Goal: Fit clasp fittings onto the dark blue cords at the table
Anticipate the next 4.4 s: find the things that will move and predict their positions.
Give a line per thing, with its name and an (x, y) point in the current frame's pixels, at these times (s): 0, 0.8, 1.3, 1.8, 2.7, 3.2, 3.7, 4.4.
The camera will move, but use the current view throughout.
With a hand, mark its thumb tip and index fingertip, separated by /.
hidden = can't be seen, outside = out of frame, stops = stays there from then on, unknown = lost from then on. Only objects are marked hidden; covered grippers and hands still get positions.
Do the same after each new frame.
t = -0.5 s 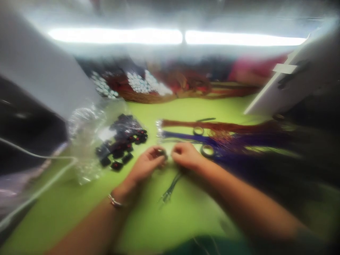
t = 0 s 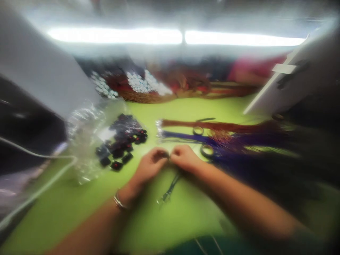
thin dark blue cord: (205, 197) (185, 167) (184, 166) (184, 166) (186, 167) hidden hidden hidden
thin brown cord: hidden hidden hidden (217, 126) (228, 121) (210, 151) (212, 182) (209, 194)
left hand: (168, 159)/(168, 154) (164, 153)/(162, 147) (163, 153)/(162, 148) (164, 154)/(163, 149) (164, 154)/(163, 149) (165, 154)/(164, 148) (166, 157)/(165, 150) (170, 161)/(169, 154)
right hand: (173, 157)/(173, 161) (178, 125)/(178, 124) (177, 122)/(177, 122) (178, 123)/(179, 123) (191, 110)/(190, 114) (169, 145)/(168, 149) (176, 151)/(175, 155) (176, 156)/(175, 160)

